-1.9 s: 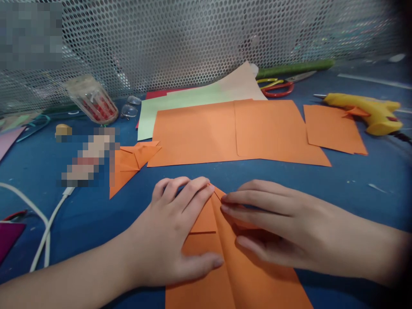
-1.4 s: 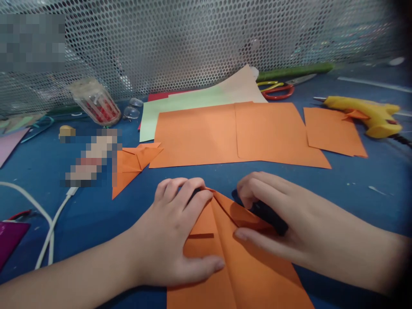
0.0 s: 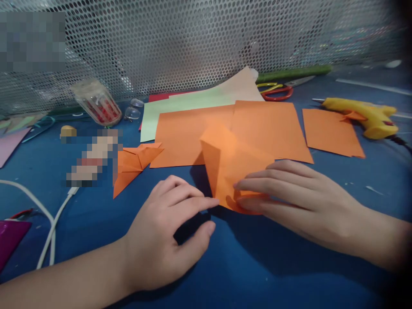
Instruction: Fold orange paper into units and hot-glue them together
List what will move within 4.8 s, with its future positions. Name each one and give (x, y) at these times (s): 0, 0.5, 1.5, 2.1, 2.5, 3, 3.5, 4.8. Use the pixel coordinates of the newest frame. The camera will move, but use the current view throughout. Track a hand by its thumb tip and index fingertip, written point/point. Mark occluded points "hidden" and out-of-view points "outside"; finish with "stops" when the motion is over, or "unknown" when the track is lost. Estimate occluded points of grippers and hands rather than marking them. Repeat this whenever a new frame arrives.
orange paper sheet with creased flaps: (238, 170) (228, 174) (217, 177) stops
left hand: (207, 214)/(219, 204) (205, 214)/(214, 215) (203, 236)/(227, 223) (212, 236)/(224, 228) (212, 240)/(229, 226) (210, 253)/(236, 239) (210, 251)/(236, 236) (205, 232)/(224, 224)
right hand: (266, 197)/(243, 207) (268, 211)/(244, 226) (236, 192)/(260, 202) (238, 186)/(267, 203) (240, 189)/(262, 201) (252, 201)/(241, 211) (281, 247)/(240, 211) (259, 212)/(242, 209)

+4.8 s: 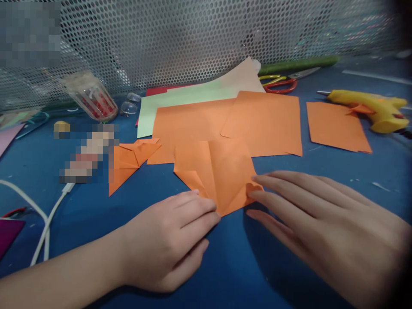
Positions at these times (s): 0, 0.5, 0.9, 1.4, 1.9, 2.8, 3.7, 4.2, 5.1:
orange paper sheet with creased flaps: (217, 174) (217, 177) (219, 188) (221, 186) (221, 187) (218, 220) (220, 229) (220, 227) (218, 224)
left hand: (203, 231)/(223, 222) (207, 234)/(223, 227) (211, 245)/(222, 242) (209, 256)/(232, 241) (230, 297)/(240, 246) (228, 273)/(238, 274) (232, 281)/(254, 252) (229, 267)/(248, 255) (226, 259)/(253, 256)
right hand: (259, 210)/(241, 206) (250, 195)/(237, 204) (229, 204)/(240, 207) (241, 172)/(242, 169) (234, 193)/(234, 155) (235, 226)/(218, 166) (229, 229)/(215, 177) (233, 215)/(224, 165) (237, 191)/(222, 158)

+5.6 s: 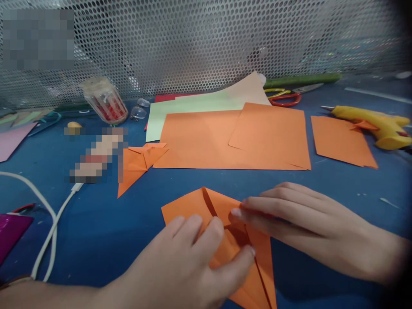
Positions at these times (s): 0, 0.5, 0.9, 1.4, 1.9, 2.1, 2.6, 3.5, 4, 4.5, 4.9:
left hand: (224, 253)/(246, 246) (232, 265)/(215, 213) (238, 256)/(214, 219) (233, 267)/(217, 218) (233, 269)/(217, 225) (230, 269)/(216, 225) (227, 266)/(208, 216) (233, 246)/(223, 196) (231, 266)/(216, 213) (229, 265)/(215, 214) (228, 265)/(215, 219)
right hand: (259, 222)/(227, 221) (266, 229)/(222, 228) (262, 224)/(227, 223) (264, 226)/(225, 220) (269, 227)/(224, 223) (267, 228)/(226, 225) (250, 218)/(218, 211) (250, 222)/(214, 214) (251, 223)/(214, 216) (251, 223)/(214, 217) (246, 223)/(214, 217)

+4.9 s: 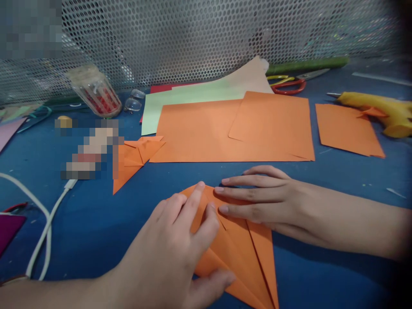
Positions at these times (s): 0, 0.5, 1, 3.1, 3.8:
left hand: (228, 259)/(214, 213) (228, 261)/(212, 218) (229, 266)/(219, 213) (227, 267)/(217, 214) (217, 240)/(208, 227)
right hand: (246, 218)/(213, 212) (266, 212)/(243, 208) (266, 207)/(247, 211) (269, 208)/(275, 231) (263, 205)/(229, 188)

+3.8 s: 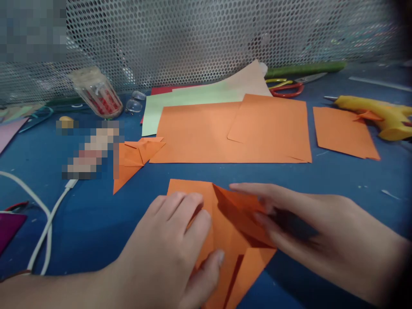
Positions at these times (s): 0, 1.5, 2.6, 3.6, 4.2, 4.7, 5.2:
orange paper sheet with creased flaps: (222, 238) (228, 242) stops
left hand: (215, 239)/(206, 227) (226, 244)/(221, 201) (218, 239)/(219, 195) (220, 242)/(223, 195) (221, 240)/(222, 196) (222, 241)/(221, 196) (222, 243)/(222, 200)
right hand: (260, 205)/(227, 188) (253, 205)/(219, 205) (258, 209)/(225, 201) (267, 214)/(235, 206) (245, 190)/(233, 183) (245, 214)/(231, 214) (251, 258)/(242, 250)

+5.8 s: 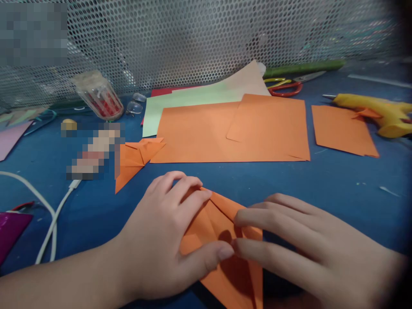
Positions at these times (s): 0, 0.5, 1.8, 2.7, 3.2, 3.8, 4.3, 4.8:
orange paper sheet with creased flaps: (225, 242) (251, 240) (254, 217) (249, 200) (248, 197) (246, 198) (233, 185) (233, 186)
left hand: (242, 247)/(211, 200) (193, 206)/(217, 213) (206, 213)/(216, 211) (202, 232)/(229, 230) (195, 220)/(228, 233) (217, 241)/(224, 227) (216, 244)/(236, 232) (209, 247)/(240, 239)
right hand: (250, 282)/(226, 251) (275, 189)/(258, 209) (264, 186)/(238, 148) (249, 174)/(252, 178) (267, 183)/(265, 187) (281, 210)/(273, 217) (238, 196)/(269, 202) (235, 193)/(246, 190)

